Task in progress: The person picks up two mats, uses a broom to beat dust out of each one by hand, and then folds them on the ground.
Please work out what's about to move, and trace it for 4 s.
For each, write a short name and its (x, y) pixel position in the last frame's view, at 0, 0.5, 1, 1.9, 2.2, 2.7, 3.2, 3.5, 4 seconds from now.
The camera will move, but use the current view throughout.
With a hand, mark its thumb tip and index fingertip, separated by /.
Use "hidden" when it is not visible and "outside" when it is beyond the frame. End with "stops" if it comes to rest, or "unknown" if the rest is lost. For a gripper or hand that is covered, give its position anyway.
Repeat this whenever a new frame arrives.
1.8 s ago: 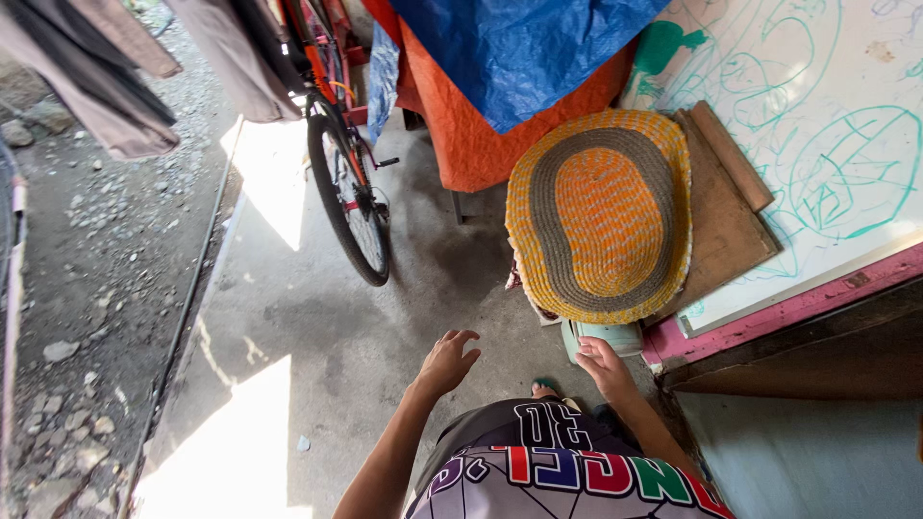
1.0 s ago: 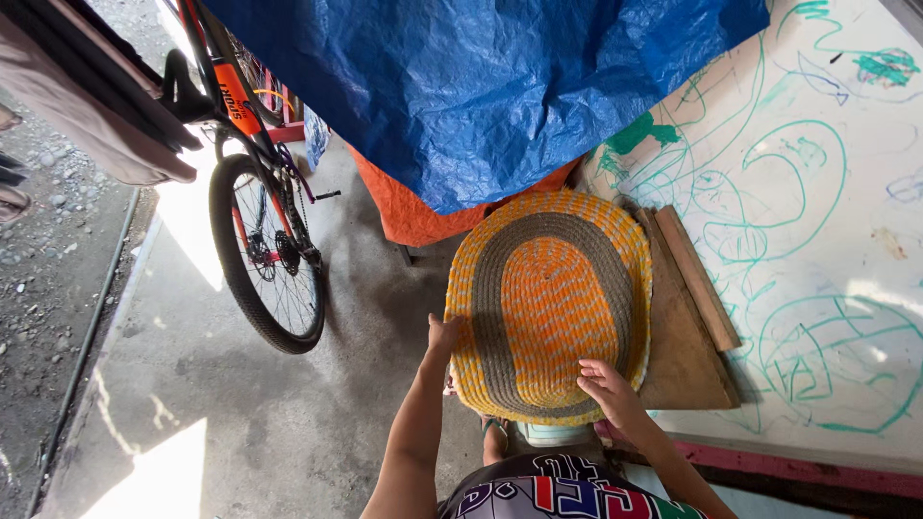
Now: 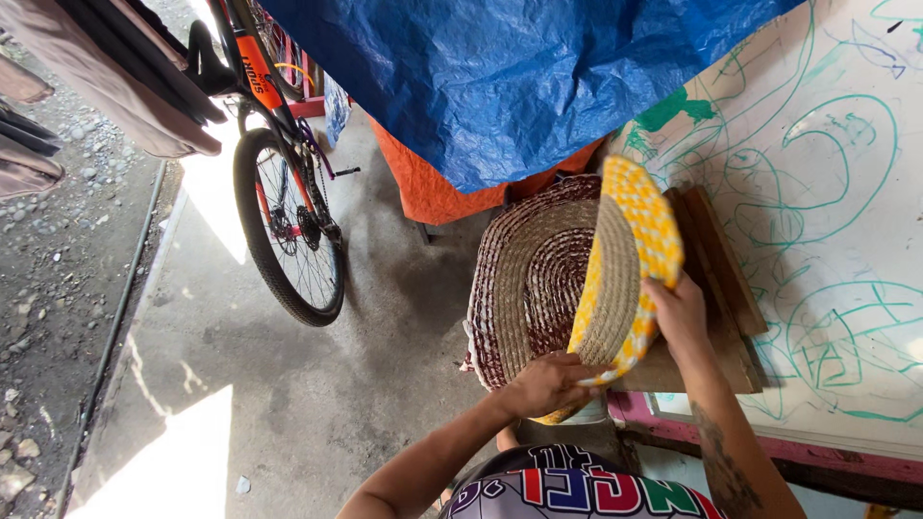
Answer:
yellow and gray braided mat: (623, 285) (668, 333) (658, 403) (466, 499) outside outside outside outside outside
left hand: (592, 394)/(611, 367) (492, 307)/(475, 307) (469, 349)/(450, 321) (368, 509)/(364, 491) outside outside outside unknown
right hand: (646, 279)/(646, 268) (719, 330)/(721, 316) (671, 411)/(674, 399) (532, 463)/(520, 432) (437, 457)/(420, 455) outside outside outside outside

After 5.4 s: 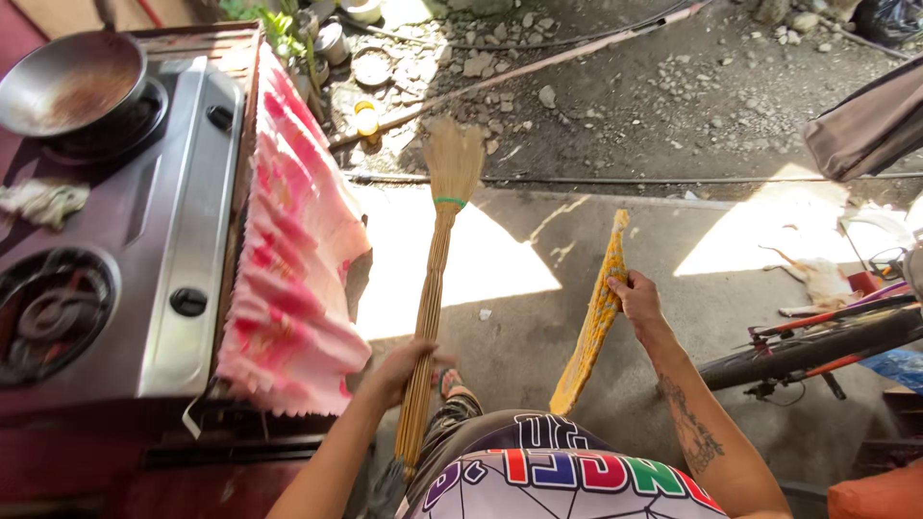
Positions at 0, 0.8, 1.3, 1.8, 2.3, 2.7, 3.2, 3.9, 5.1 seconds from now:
yellow and gray braided mat: (594, 317) (580, 126) (586, 71) (603, 33) (584, 49) (578, 43) (585, 43) (588, 40) (571, 16)
straw broom: (436, 274) (464, 121) (516, 137) (509, 142) (524, 119) (546, 75) (548, 66) (529, 126) (482, 65)
left hand: (435, 343)/(434, 345) (455, 157)/(447, 158) (510, 142)/(505, 167) (518, 132)/(509, 157) (518, 128)/(508, 150) (527, 100)/(524, 122) (525, 103)/(526, 116) (505, 145)/(498, 169) (485, 85)/(482, 107)
right hand: (613, 276)/(609, 278) (631, 71)/(630, 77) (621, 13)/(620, 15) outside outside outside outside outside outside

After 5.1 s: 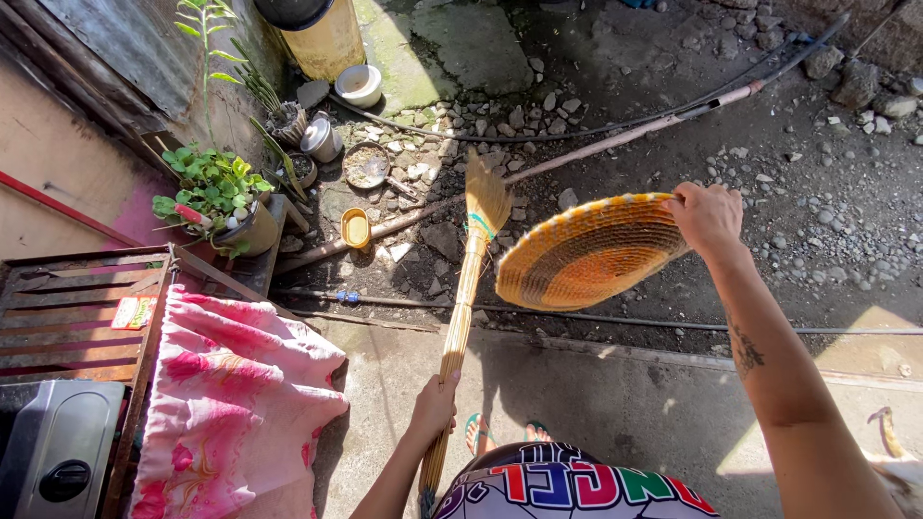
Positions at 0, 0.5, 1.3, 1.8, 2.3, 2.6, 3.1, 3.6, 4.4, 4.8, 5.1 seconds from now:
yellow and gray braided mat: (591, 255) (619, 259) (620, 272) (637, 247) (631, 219) (630, 265) (645, 270) (632, 266) (607, 271) (498, 334) (501, 333)
straw broom: (461, 310) (438, 212) (492, 398) (540, 374) (558, 338) (480, 287) (497, 317) (483, 353) (562, 215) (626, 215) (631, 196)
left hand: (457, 373)/(454, 392) (451, 325)/(472, 334) (476, 431)/(462, 457) (494, 433)/(483, 457) (517, 402)/(514, 425) (473, 333)/(476, 354) (488, 350)/(485, 373) (469, 393)/(453, 405) (529, 293)/(526, 297) (557, 293)/(550, 282) (558, 289)/(549, 275)
right hand: (667, 203)/(676, 199) (642, 191)/(649, 193) (668, 177)/(670, 180) (694, 175)/(692, 181) (662, 178)/(660, 182) (685, 193)/(683, 199) (696, 194)/(693, 203) (713, 208)/(710, 215) (729, 212)/(727, 209) (553, 336)/(589, 258) (538, 351)/(568, 272)

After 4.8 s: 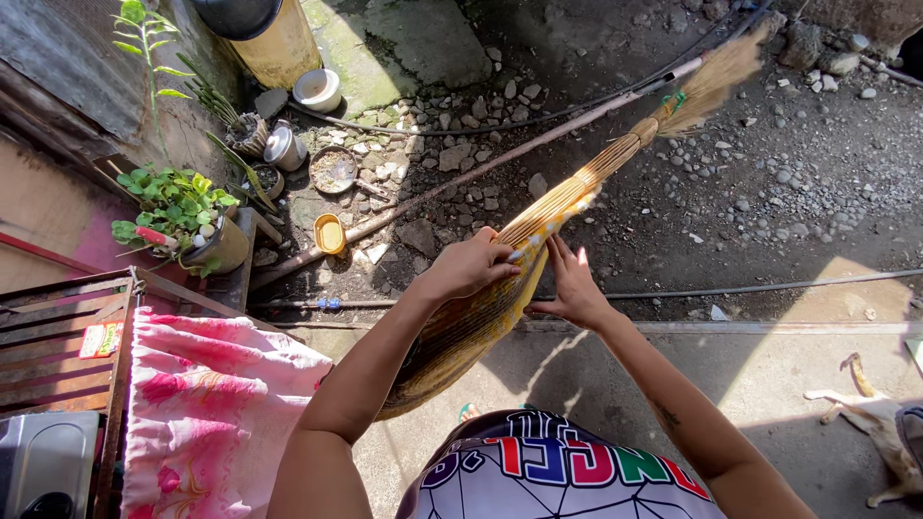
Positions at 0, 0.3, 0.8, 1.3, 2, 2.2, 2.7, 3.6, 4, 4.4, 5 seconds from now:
yellow and gray braided mat: (469, 317) (472, 316) (496, 305) (579, 308) (668, 424) (683, 467) outside outside outside outside outside
straw broom: (577, 187) (577, 167) (503, 144) (483, 172) (790, 260) (858, 292) (916, 407) outside outside outside outside
left hand: (519, 270)/(513, 261) (517, 266)/(510, 254) (498, 218)/(494, 225) (492, 271)/(485, 245) (727, 394)/(722, 379) (779, 441)/(778, 423) outside/(817, 480) outside outside outside outside
right hand: (524, 313)/(550, 234) (512, 330)/(532, 250) (517, 292)/(518, 270) (601, 280)/(597, 268) (722, 440)/(745, 368) (732, 486)/(755, 412) outside/(766, 517) outside outside outside outside

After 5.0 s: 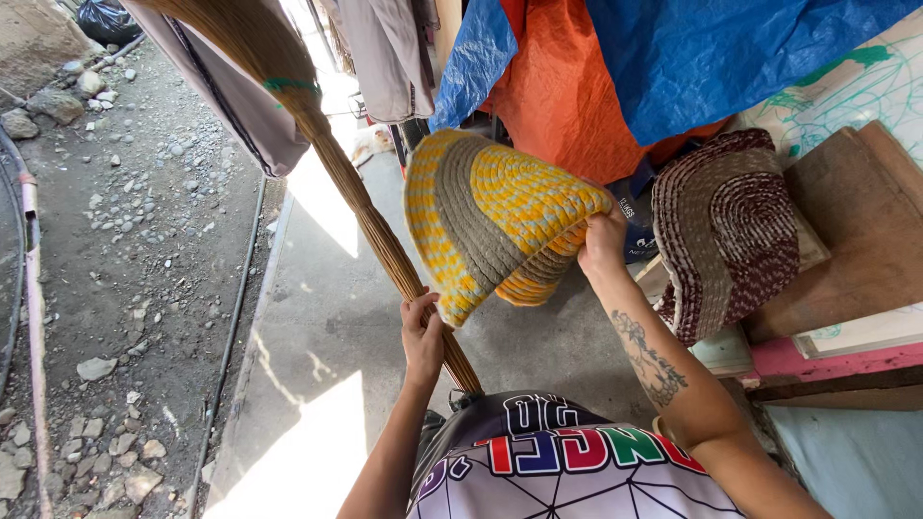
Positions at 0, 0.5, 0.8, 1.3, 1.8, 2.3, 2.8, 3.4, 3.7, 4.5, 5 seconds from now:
yellow and gray braided mat: (505, 219) (538, 192) (549, 200) (566, 192) (581, 198) (620, 219) (671, 224) (719, 260) (788, 195) (779, 208) (772, 225)
maroon and tan braided mat: (725, 234) (725, 234) (725, 234) (725, 234) (725, 234) (710, 234) (711, 239) (644, 299) (694, 346) (677, 379) (675, 380)
straw broom: (353, 195) (403, 249) (436, 303) (514, 305) (535, 262) (587, 302) (615, 318) (652, 389) (681, 344) (609, 171) (674, 294)
left hand: (437, 313)/(438, 300) (429, 284)/(441, 289) (451, 295)/(455, 302) (503, 299)/(517, 309) (531, 230)/(541, 252) (575, 262)/(575, 266) (596, 274)/(592, 276) (623, 327)/(617, 330) (649, 284)/(638, 283) (695, 253)/(687, 258) (689, 258)/(680, 267)
right hand: (578, 205)/(581, 184) (604, 197)/(611, 176) (612, 197)/(603, 169) (606, 190)/(605, 169) (563, 254)/(552, 239) (650, 264)/(658, 229) (708, 269)/(707, 257) (695, 328)/(679, 322) (711, 386)/(688, 389) (718, 375)/(702, 382) (735, 378)/(715, 389)

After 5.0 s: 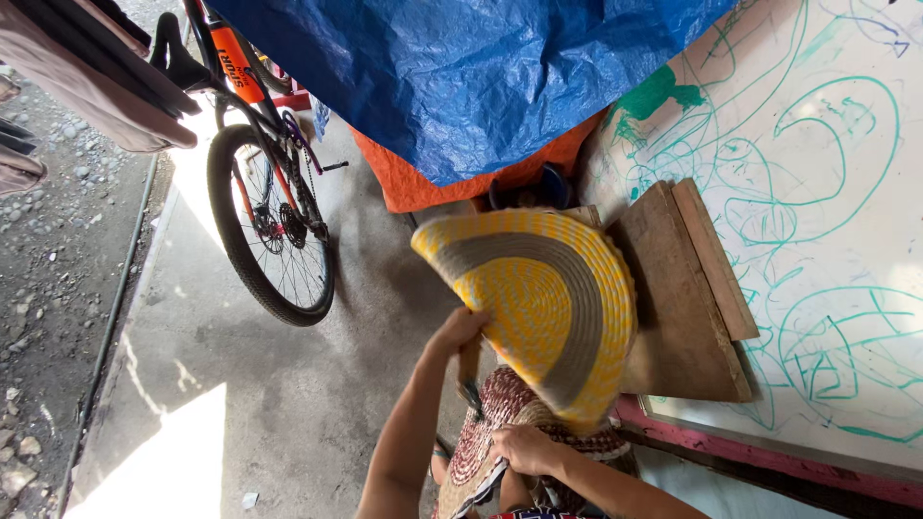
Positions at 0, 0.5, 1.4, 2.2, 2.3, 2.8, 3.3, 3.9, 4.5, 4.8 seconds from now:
yellow and gray braided mat: (534, 303) (552, 281) (525, 255) (525, 255) (525, 255) hidden hidden hidden hidden hidden
maroon and tan braided mat: (490, 432) (496, 420) (471, 432) outside outside outside outside outside outside outside
straw broom: (470, 353) (471, 245) (418, 282) (123, 464) (86, 476) outside outside outside outside outside
left hand: (490, 313)/(488, 320) (493, 272)/(481, 268) (427, 316)/(428, 308) outside outside outside outside outside outside outside
right hand: (513, 454)/(491, 464) (495, 446)/(480, 460) (484, 447)/(472, 451) (216, 492)/(189, 506) (197, 496)/(161, 501) (186, 415)/(189, 398) (114, 399)/(143, 407) outside outside outside

